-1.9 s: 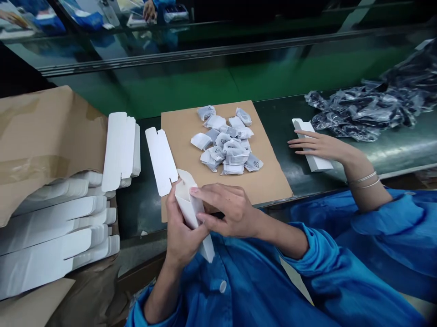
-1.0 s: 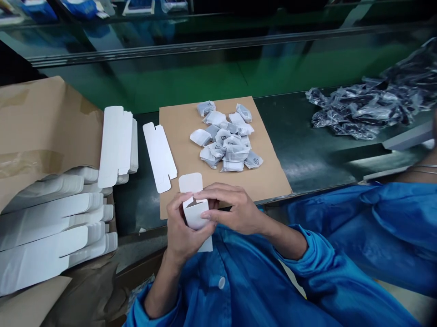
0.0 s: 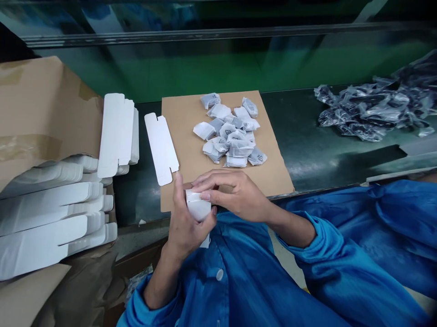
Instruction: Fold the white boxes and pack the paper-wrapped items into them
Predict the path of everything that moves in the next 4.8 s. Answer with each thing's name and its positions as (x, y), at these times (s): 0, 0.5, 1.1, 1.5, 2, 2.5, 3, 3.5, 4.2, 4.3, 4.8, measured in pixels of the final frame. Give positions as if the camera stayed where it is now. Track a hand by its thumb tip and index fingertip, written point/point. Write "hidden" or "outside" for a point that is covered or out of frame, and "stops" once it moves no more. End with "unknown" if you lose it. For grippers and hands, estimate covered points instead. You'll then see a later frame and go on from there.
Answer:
white cardboard box: (199, 211) (199, 220) (182, 191) (185, 192) (175, 201) (172, 201) (169, 201) (169, 201) (161, 203) (163, 203) (160, 208)
paper-wrapped item: hidden hidden (229, 144) (227, 181) (238, 177) (231, 188) (210, 187) (211, 189) (203, 188) (204, 189) (199, 193)
left hand: (215, 205)/(176, 174) (209, 209)/(188, 176) (155, 179)/(144, 164) (205, 208)/(211, 189) (197, 203)/(216, 199) (197, 200)/(206, 202) (195, 199)/(205, 199) (197, 201)/(206, 202) (194, 199)/(202, 186) (193, 200)/(201, 187) (190, 206)/(199, 196)
right hand: (200, 194)/(193, 196) (200, 207)/(194, 206) (220, 144)/(210, 140) (232, 190)/(221, 172) (236, 188)/(238, 169) (240, 187)/(230, 182) (213, 195)/(207, 182) (222, 195)/(214, 188) (211, 195)/(203, 175) (209, 195)/(202, 174) (205, 197)/(200, 175)

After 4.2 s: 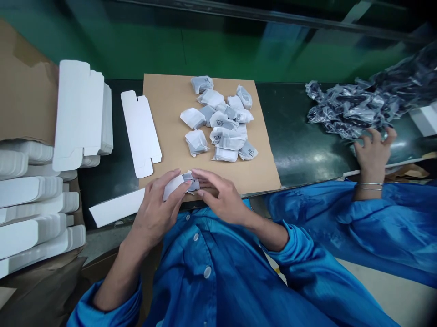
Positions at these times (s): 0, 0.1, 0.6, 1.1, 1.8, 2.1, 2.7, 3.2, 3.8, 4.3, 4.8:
white cardboard box: (141, 201) (143, 201) (139, 207) (151, 206) (317, 145) (317, 145) hidden hidden hidden hidden hidden
white cardboard box: (141, 132) (141, 132) (141, 132) (141, 132) (141, 129) (152, 136) (204, 193) (214, 148) (182, 212) (183, 215) (183, 216)
left hand: (180, 195)/(190, 181) (179, 196)/(189, 182) (176, 202)/(186, 193) (180, 202)/(181, 189) (143, 161)/(135, 146) (158, 192)/(130, 170) (170, 193)/(171, 187) (155, 230)/(121, 176) (196, 202)/(181, 186) (200, 198)/(157, 162) (194, 203)/(182, 169)
right hand: (200, 190)/(191, 168) (198, 190)/(190, 167) (193, 192)/(188, 168) (184, 202)/(170, 180) (236, 142)/(234, 127) (148, 139)/(154, 118) (203, 202)/(190, 180) (213, 174)/(220, 144) (206, 142)/(194, 152) (180, 188)/(177, 186) (187, 203)/(178, 201)

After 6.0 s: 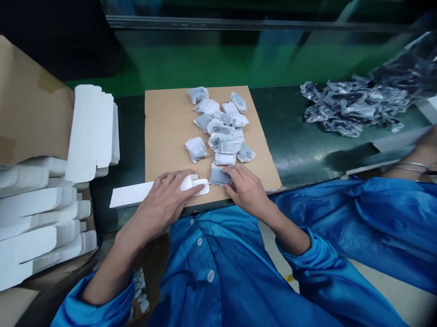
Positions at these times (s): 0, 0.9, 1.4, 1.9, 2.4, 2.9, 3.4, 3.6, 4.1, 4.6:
white cardboard box: (158, 192) (152, 199) (159, 199) (284, 149) (284, 149) hidden hidden hidden hidden hidden
white cardboard box: hidden hidden hidden (82, 127) (188, 194) (197, 203) (200, 161) (165, 200) (181, 216) (181, 216)
paper-wrapped item: (221, 175) (194, 185) hidden hidden hidden hidden hidden hidden hidden hidden
left hand: (187, 196)/(204, 186) (180, 197)/(195, 196) (190, 199)/(202, 191) (90, 155)/(94, 147) (154, 223)/(98, 186) (163, 207)/(165, 199) (125, 223)/(110, 185) (182, 195)/(140, 175) (192, 205)/(181, 190) (196, 202)/(159, 173)
right hand: (228, 183)/(221, 171) (199, 190)/(193, 176) (191, 190)/(182, 166) (298, 118)/(302, 100) (205, 197)/(206, 196) (204, 213)/(193, 184) (207, 186)/(209, 157) (183, 227)/(177, 185) (192, 149)/(188, 164) (174, 193)/(172, 189)

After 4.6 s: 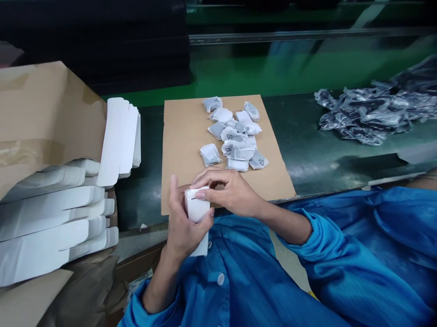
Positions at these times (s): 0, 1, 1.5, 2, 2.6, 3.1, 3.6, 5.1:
white cardboard box: (198, 218) (180, 192) (176, 192) (172, 188) (173, 190) (174, 190) (174, 192) (301, 151)
paper-wrapped item: (210, 154) (202, 161) (231, 185) (233, 195) (242, 178) (219, 193) (205, 187) hidden
left hand: (210, 206)/(179, 176) (157, 174)/(141, 162) (193, 203)/(202, 185) (198, 189)/(196, 169) (195, 194)/(213, 190) (199, 197)/(207, 202) (196, 193)/(206, 188) (176, 185)/(176, 182)
right hand: (193, 196)/(191, 192) (207, 153)/(202, 157) (240, 176)/(234, 168) (244, 184)/(241, 177) (252, 177)/(249, 168) (229, 196)/(222, 184) (211, 193)/(203, 180) (221, 204)/(215, 171)

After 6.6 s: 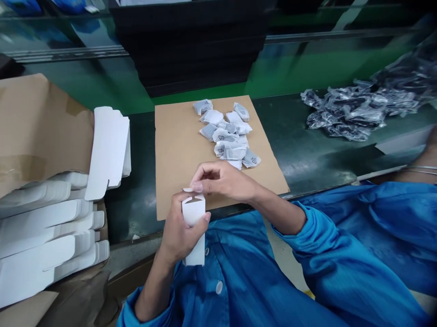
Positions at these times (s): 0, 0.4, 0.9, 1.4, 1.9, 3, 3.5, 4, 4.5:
white cardboard box: (195, 227) (192, 220) (193, 225) (196, 229) (188, 188) (172, 208) (179, 203) (215, 168) (313, 156)
paper-wrapped item: (236, 153) (236, 153) (236, 153) (236, 153) (233, 155) (208, 193) hidden hidden hidden
left hand: (206, 211)/(196, 194) (205, 208)/(184, 195) (206, 210)/(185, 181) (204, 211)/(192, 187) (162, 172)/(144, 160) (195, 206)/(213, 204) (206, 197)/(217, 187) (211, 176)/(216, 154) (105, 175)/(101, 159)
right hand: (187, 188)/(193, 188) (189, 195)/(188, 192) (197, 202)/(192, 203) (197, 211)/(185, 208) (238, 154)/(231, 145) (215, 197)/(205, 187) (207, 185)/(209, 164) (244, 152)/(246, 134) (263, 142)/(259, 129)

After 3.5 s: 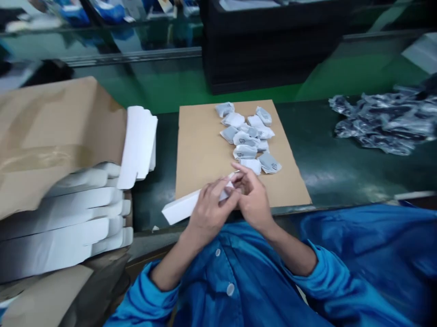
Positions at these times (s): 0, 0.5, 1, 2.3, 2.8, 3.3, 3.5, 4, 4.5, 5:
white cardboard box: (198, 201) (235, 170) (345, 166) hidden hidden hidden hidden hidden hidden hidden
white cardboard box: hidden hidden (130, 133) (230, 200) (234, 180) (211, 215) (209, 217) (210, 221) (210, 221) (200, 192)
left hand: (224, 198)/(236, 189) (233, 177)/(241, 156) (135, 168)/(132, 153) (198, 203)/(197, 195) (184, 199)/(177, 182) (217, 202)/(202, 185) (218, 207)/(207, 193) (221, 208)/(195, 175) (219, 207)/(201, 176) (181, 172)/(169, 159)
right hand: (226, 186)/(229, 165) (267, 156)/(270, 138) (290, 148)/(285, 134) (232, 209)/(226, 186) (243, 188)/(242, 171) (220, 201)/(211, 190) (230, 163)/(223, 171) (212, 196)/(211, 193) (215, 200)/(207, 196) (252, 173)/(245, 163)

